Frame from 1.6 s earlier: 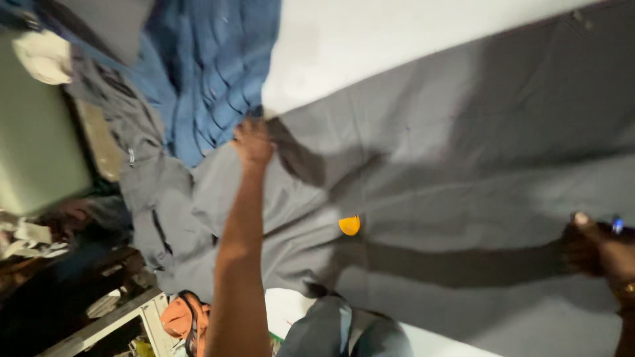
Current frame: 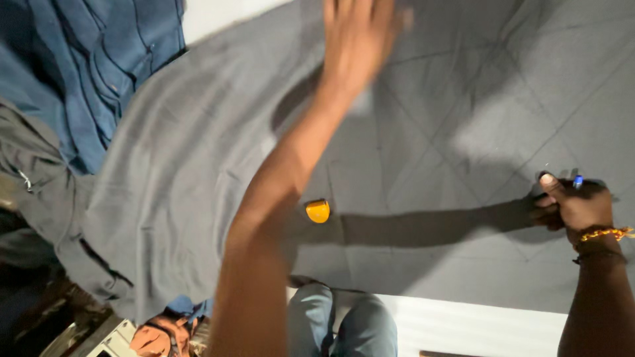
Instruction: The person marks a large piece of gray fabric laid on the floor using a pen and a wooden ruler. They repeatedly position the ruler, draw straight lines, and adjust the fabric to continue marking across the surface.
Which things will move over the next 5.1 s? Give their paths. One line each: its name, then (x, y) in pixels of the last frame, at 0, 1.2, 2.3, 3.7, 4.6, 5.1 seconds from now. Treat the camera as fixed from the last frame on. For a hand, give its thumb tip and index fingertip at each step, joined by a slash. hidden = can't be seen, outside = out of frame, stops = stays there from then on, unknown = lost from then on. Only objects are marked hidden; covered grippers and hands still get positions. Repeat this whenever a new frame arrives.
large gray fabric: (367, 149) (367, 149) (345, 139) (336, 148) stops
yellow tape measure: (317, 211) (317, 211) (317, 211) (314, 240) (285, 246) (292, 239)
blue ballpoint pen: (577, 181) (564, 176) hidden (462, 207) (399, 216) (410, 214)
left hand: (401, 32)/outside (378, 123)/(375, 74) (187, 61)/(161, 51) (320, 231)/(319, 217) (298, 227)/(294, 225) (308, 226)/(302, 225)
right hand: (543, 177)/(544, 193) (533, 173)/(537, 188) (514, 205)/(518, 228) (461, 219)/(461, 212) (397, 221)/(394, 223) (405, 224)/(403, 224)

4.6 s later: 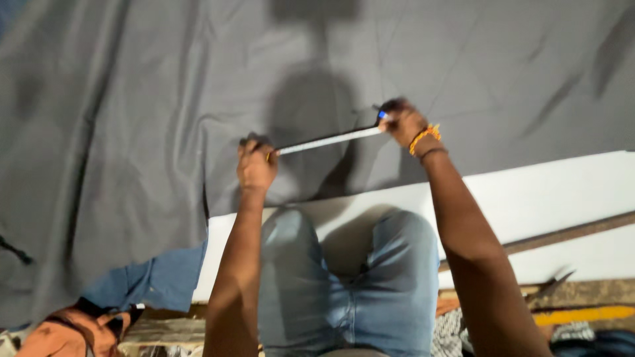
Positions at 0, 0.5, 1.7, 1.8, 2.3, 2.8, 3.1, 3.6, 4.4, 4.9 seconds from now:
yellow tape measure: (268, 156) (273, 153) (274, 151) (274, 142) (273, 139) (240, 87) outside outside outside outside
blue ballpoint pen: (382, 114) (393, 110) (329, 163) (328, 163) (326, 166) (359, 123) (360, 89) (364, 107) (376, 79) outside
left hand: (276, 151)/(271, 149) (286, 152)/(280, 151) (291, 149)/(284, 147) (291, 142)/(284, 139) (290, 137)/(283, 134) (256, 87)/(251, 87) outside outside outside outside
right hand: (380, 121)/(378, 123) (388, 124)/(386, 123) (315, 158)/(314, 151) (314, 158)/(314, 151) (311, 158)/(310, 150) (351, 112)/(351, 101) (358, 85)/(357, 65) (363, 107)/(361, 90) (368, 72)/(366, 57) outside

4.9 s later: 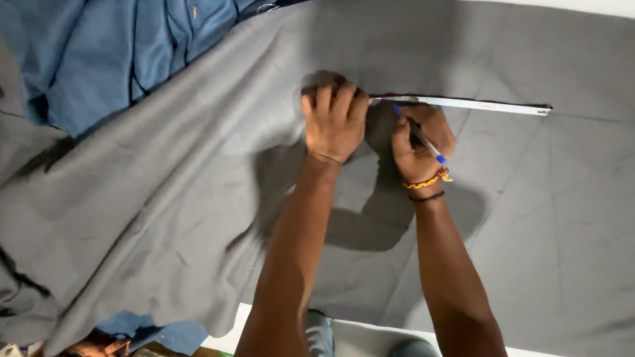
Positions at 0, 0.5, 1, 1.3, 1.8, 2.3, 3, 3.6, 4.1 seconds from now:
large gray fabric: (427, 178) (427, 178) (427, 178) (427, 178) (406, 184) (419, 182) (403, 178) (391, 182) (398, 179)
yellow tape measure: (349, 101) (350, 101) (347, 98) (329, 108) hidden hidden hidden hidden hidden
blue ballpoint pen: (421, 136) (418, 135) (499, 148) (487, 143) (479, 147) (484, 150) (489, 149) (493, 150) (498, 148)
left hand: (361, 99)/(360, 97) (363, 98)/(360, 99) (363, 95)/(359, 87) (356, 106)/(331, 81) (174, 40)/(160, 32) outside (270, 242)/(264, 229) (233, 297)/(219, 290) (250, 295)/(253, 304)
right hand: (403, 117)/(405, 111) (402, 113)/(404, 111) (489, 142)/(497, 125) (478, 138)/(485, 120) (474, 143)/(480, 127) (470, 151)/(484, 126) (483, 144)/(486, 128) (484, 149)/(489, 132) (492, 148)/(497, 127)

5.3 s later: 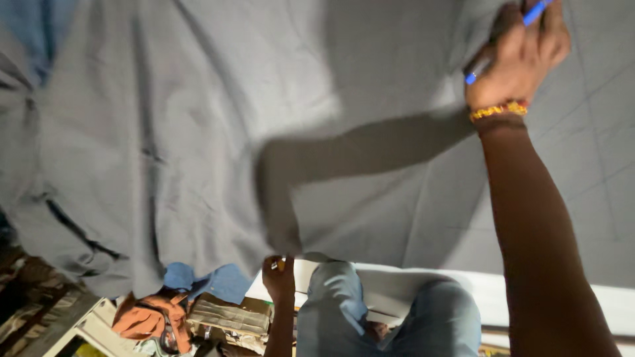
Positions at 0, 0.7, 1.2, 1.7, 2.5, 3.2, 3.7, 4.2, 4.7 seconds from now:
large gray fabric: (417, 119) (406, 144) stops
yellow tape measure: (281, 264) (260, 159) (295, 241) (308, 220) (343, 162) (339, 155) (336, 150) (335, 144) (333, 132)
blue ballpoint pen: (509, 40) (585, 227) (549, 302) (483, 278) (360, 233) (364, 252) (358, 251) (358, 246) (357, 242)
long wooden ruler: hidden (592, 343) (592, 343) (509, 271) (354, 136) (350, 141) (343, 138) (342, 127) (340, 126)
left hand: (290, 251)/(281, 255) (271, 150)/(271, 142) (298, 244)/(316, 234) (280, 284)/(276, 282) (379, 161)/(351, 126) (370, 143)/(342, 110) (364, 146)/(345, 114) (362, 142)/(344, 111) (359, 134)/(336, 101)
right hand: (491, 55)/(507, 18) (568, 214)/(585, 203) (532, 292)/(547, 284) (525, 294)/(547, 300) (339, 226)/(365, 212) (341, 247)/(364, 236) (340, 246)/(356, 237) (346, 239)/(356, 236) (339, 237)/(357, 233)

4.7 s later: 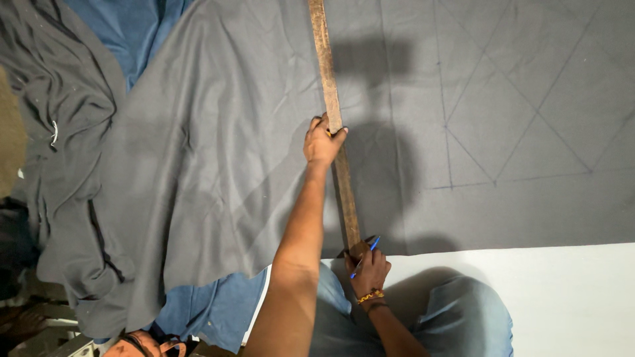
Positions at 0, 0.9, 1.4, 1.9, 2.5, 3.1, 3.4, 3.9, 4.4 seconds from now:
blue ballpoint pen: (365, 257) (362, 258) (360, 258) (362, 259) (362, 261) (382, 243) (386, 95) outside (364, 97)
long wooden ruler: (336, 139) (327, 132) (332, 131) (334, 138) (334, 143) (335, 129) (340, 125) (352, 133) (355, 114)
left hand: (348, 129)/(329, 109) (341, 124)/(325, 104) (346, 125)/(330, 104) (350, 126)/(332, 105) (348, 127)/(332, 104) (338, 134)/(327, 87) (339, 138)/(334, 92) (343, 130)/(343, 101) (342, 133)/(345, 106)
right hand: (346, 253)/(364, 247) (342, 252)/(359, 243) (340, 252)/(357, 239) (342, 255)/(360, 239) (342, 257)/(359, 240) (372, 238)/(378, 224) (377, 92)/(380, 86) outside (361, 100)/(361, 94)

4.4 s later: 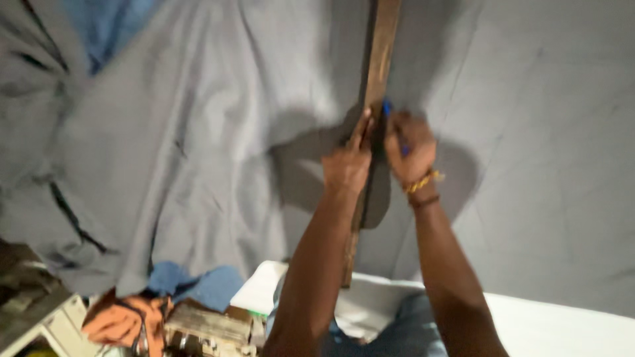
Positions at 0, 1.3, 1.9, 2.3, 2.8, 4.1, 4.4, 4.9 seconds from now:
yellow tape measure: hidden hidden hidden (319, 213) (350, 278) hidden (361, 299) (361, 299)
blue ballpoint pen: (396, 129) outside (370, 226) (439, 244) outside (595, 331) (532, 211) (572, 162)
long wooden ruler: (373, 109) (369, 117) (358, 112) (456, 160) outside (601, 207) (466, 195) (485, 168)
left hand: (357, 148)/(368, 119) (357, 149)/(367, 121) (352, 156)/(363, 102) (333, 195)/(324, 178) (363, 270)/(356, 254) (365, 277)/(360, 261) (342, 198)/(335, 177) (330, 156)/(336, 136)
right hand: (391, 133)/(393, 124) outside (337, 226)/(363, 216) (396, 248)/(410, 245) (554, 351)/outside (540, 308)/(572, 312) (518, 229)/(529, 207) (547, 184)/(554, 171)

